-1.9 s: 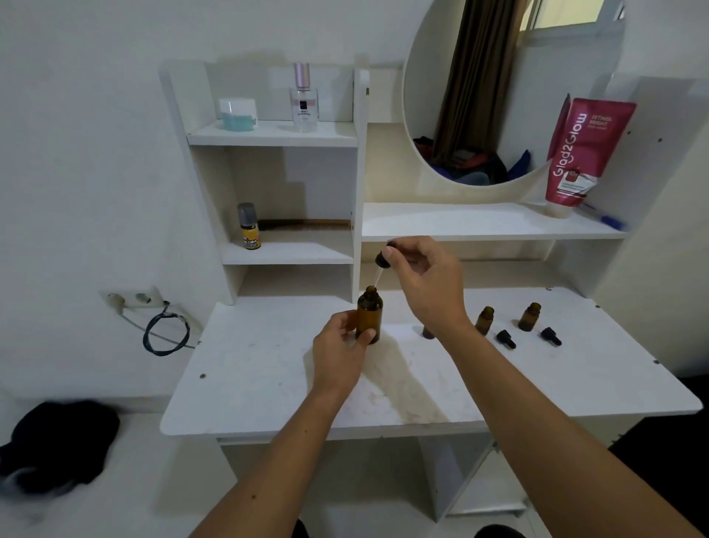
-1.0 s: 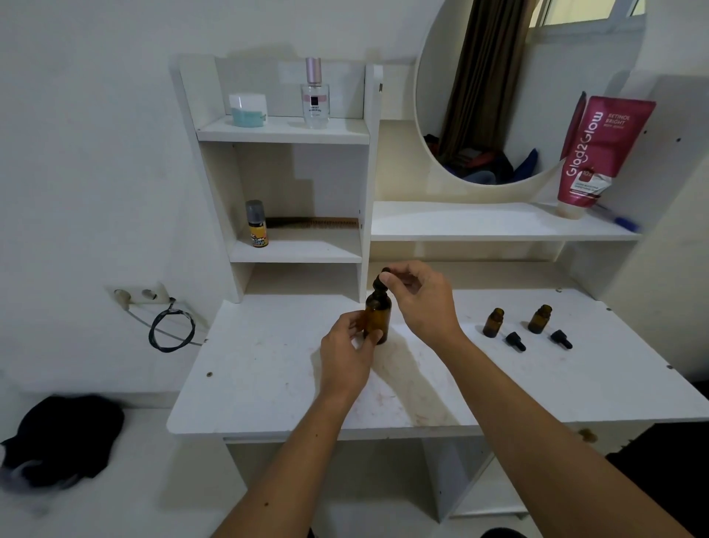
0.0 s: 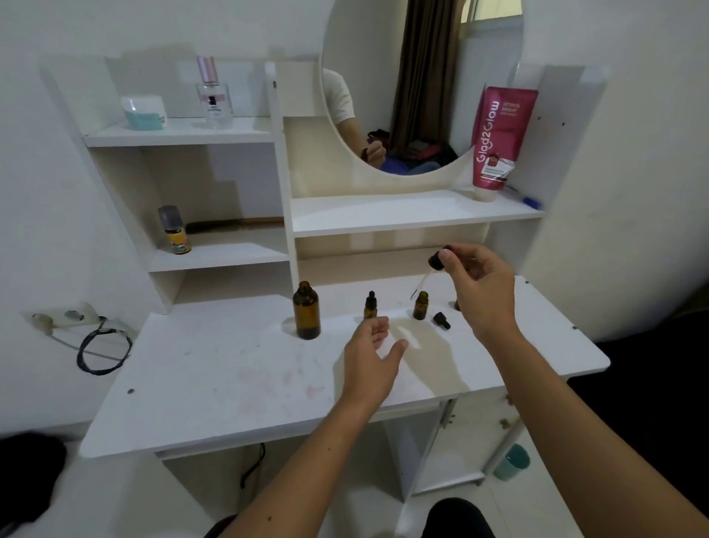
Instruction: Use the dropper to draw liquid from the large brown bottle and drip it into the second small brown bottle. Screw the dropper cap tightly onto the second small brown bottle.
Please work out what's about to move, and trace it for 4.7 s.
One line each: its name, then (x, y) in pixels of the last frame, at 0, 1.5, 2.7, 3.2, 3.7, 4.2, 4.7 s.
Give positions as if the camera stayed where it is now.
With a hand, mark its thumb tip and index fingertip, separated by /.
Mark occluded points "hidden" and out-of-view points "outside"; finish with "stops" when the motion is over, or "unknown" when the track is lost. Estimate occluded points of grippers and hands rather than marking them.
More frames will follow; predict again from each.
large glass dropper with black cap: (435, 263) (425, 277) (392, 246) (322, 245) (307, 273) (305, 283) (305, 283)
left hand: (406, 340)/(388, 318) (424, 307)/(420, 295) (360, 342)/(347, 322) (314, 323)/(289, 301) (313, 324)/(296, 307) (307, 326)/(285, 307) (390, 334)/(377, 319)
right hand: (445, 253)/(445, 249) (431, 267)/(430, 268) (400, 235)/(402, 230) (329, 233)/(330, 224) (307, 265)/(310, 257) (329, 274)/(332, 262) (440, 315)/(444, 303)

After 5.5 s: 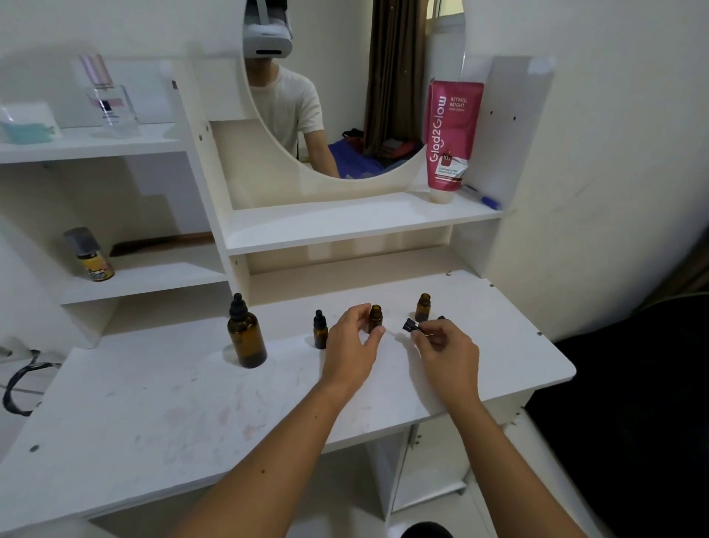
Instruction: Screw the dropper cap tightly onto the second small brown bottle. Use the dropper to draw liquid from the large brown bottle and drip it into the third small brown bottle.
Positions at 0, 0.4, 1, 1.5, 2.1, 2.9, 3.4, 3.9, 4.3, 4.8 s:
small black dropper cap: (411, 326) (406, 294) (376, 308) stops
left hand: (381, 326)/(368, 305) (378, 323)/(374, 310) (377, 322)/(376, 311) (377, 322)/(375, 311) (376, 322)/(375, 311) (376, 321)/(375, 311) (375, 323)/(374, 314) (376, 327)/(375, 310) (369, 354)/(354, 327) (255, 366)/(237, 352)
right hand: (418, 334)/(420, 328) (419, 298)/(416, 287) (386, 305)/(374, 294) (387, 309)/(380, 300) (382, 308)/(379, 299) (384, 307)/(375, 293) (380, 311)/(380, 303) (378, 313)/(380, 300) (374, 302)/(381, 284) (252, 308)/(259, 289)

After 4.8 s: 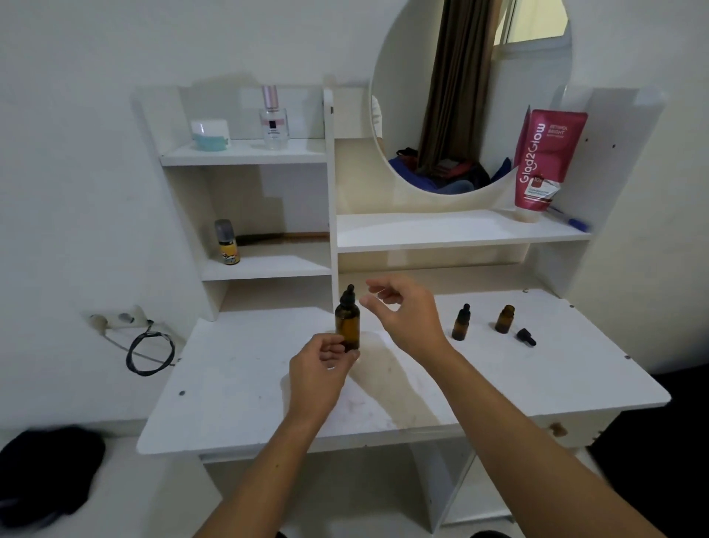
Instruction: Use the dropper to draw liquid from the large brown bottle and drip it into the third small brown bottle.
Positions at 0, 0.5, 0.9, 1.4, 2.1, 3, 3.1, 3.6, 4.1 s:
large glass dropper with black cap: (348, 296) (347, 298) (347, 290) (384, 247) (552, 271) (534, 282) (527, 286) (521, 297) (529, 287)
left hand: (358, 350)/(341, 337) (354, 338)/(338, 322) (354, 338)/(337, 322) (359, 350)/(332, 336) (512, 349)/(484, 318) (512, 322)/(505, 312) (513, 322)/(506, 316) (515, 321)/(506, 315) (515, 327)/(510, 326)
right hand: (364, 298)/(368, 283) (354, 286)/(351, 288) (354, 277)/(351, 279) (399, 234)/(394, 227) (570, 261)/(564, 255) (548, 274)/(544, 270) (540, 278)/(536, 275) (532, 290)/(528, 291) (539, 278)/(536, 274)

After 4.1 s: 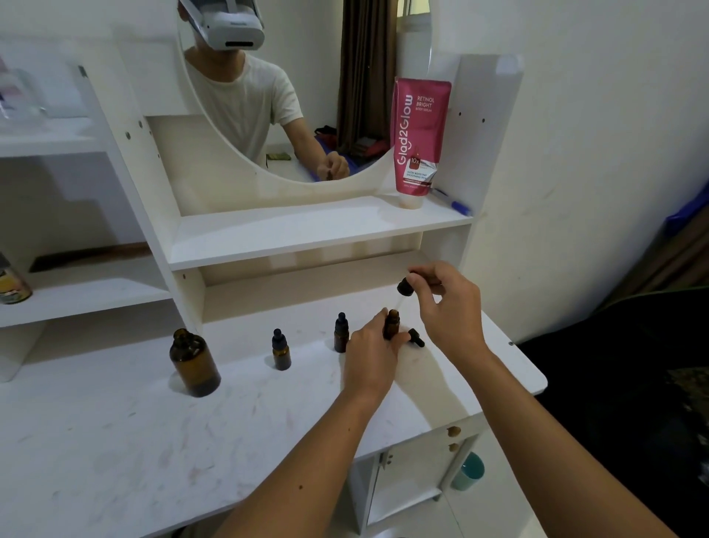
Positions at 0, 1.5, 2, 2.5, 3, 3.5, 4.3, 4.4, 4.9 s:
large glass dropper with black cap: (405, 287) (160, 285) (186, 284) (193, 281) (176, 294) (176, 329) (217, 277) (256, 283) (430, 285)
left hand: (401, 330)/(397, 329) (201, 380)/(179, 357) (199, 379)/(180, 357) (200, 379)/(177, 357) (202, 379)/(180, 358) (200, 379)/(183, 358) (219, 392)/(195, 382) (247, 394)/(228, 384) (388, 370)/(372, 341)
right hand: (415, 276)/(411, 272) (173, 268)/(169, 255) (202, 269)/(196, 255) (207, 266)/(204, 251) (186, 279)/(184, 265) (185, 310)/(181, 316) (232, 261)/(231, 246) (271, 268)/(271, 253) (446, 275)/(442, 267)

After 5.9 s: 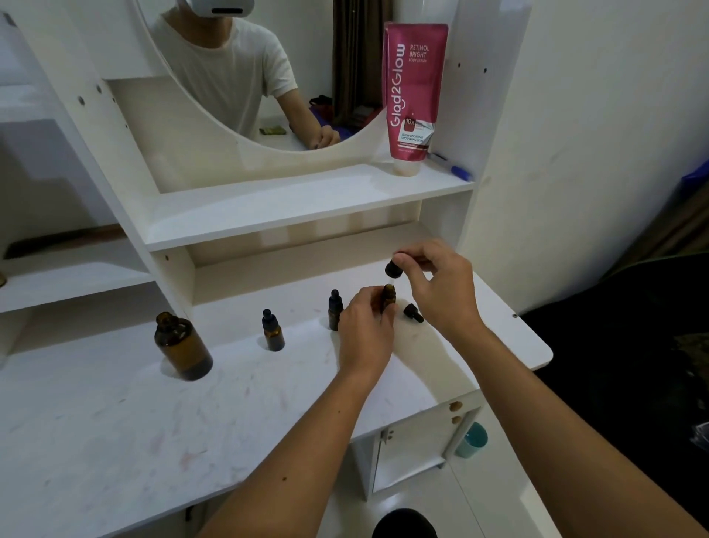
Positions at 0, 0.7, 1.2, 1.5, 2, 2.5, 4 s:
large glass dropper with black cap: (393, 270) (392, 270) (393, 243) (334, 249) (171, 270) (139, 283) (190, 263)
left hand: (391, 303)/(387, 289) (390, 302)/(386, 289) (384, 333)/(366, 307) (327, 364)/(315, 338) (181, 380)/(159, 363) (191, 362)/(168, 340) (217, 376)/(186, 365)
right hand: (404, 259)/(399, 258) (398, 257)/(394, 258) (399, 227)/(399, 223) (344, 230)/(342, 225) (183, 248)/(182, 237) (142, 264)/(143, 255) (200, 242)/(201, 232)

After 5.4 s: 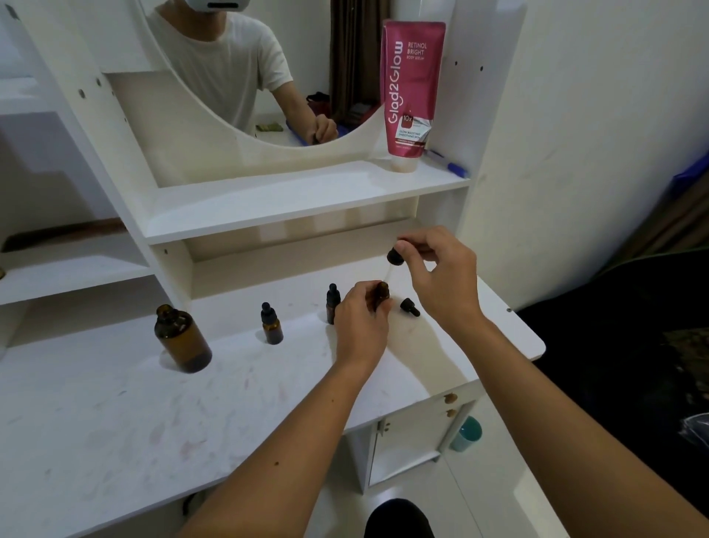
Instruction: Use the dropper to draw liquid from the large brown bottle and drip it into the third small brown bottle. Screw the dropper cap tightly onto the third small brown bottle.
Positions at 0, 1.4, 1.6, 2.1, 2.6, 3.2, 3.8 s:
large glass dropper with black cap: (395, 257) (392, 254) (389, 245) (209, 271) (140, 258) (158, 314) (157, 308)
left hand: (387, 299)/(382, 285) (390, 313)/(371, 291) (378, 335)/(359, 305) (231, 378)/(219, 353) (192, 354)/(160, 329) (195, 349)/(168, 328) (230, 365)/(187, 349)
right hand: (403, 244)/(402, 245) (398, 240)/(396, 238) (397, 231)/(395, 226) (213, 250)/(217, 240) (143, 237)/(146, 227) (151, 295)/(153, 284) (234, 310)/(242, 290)

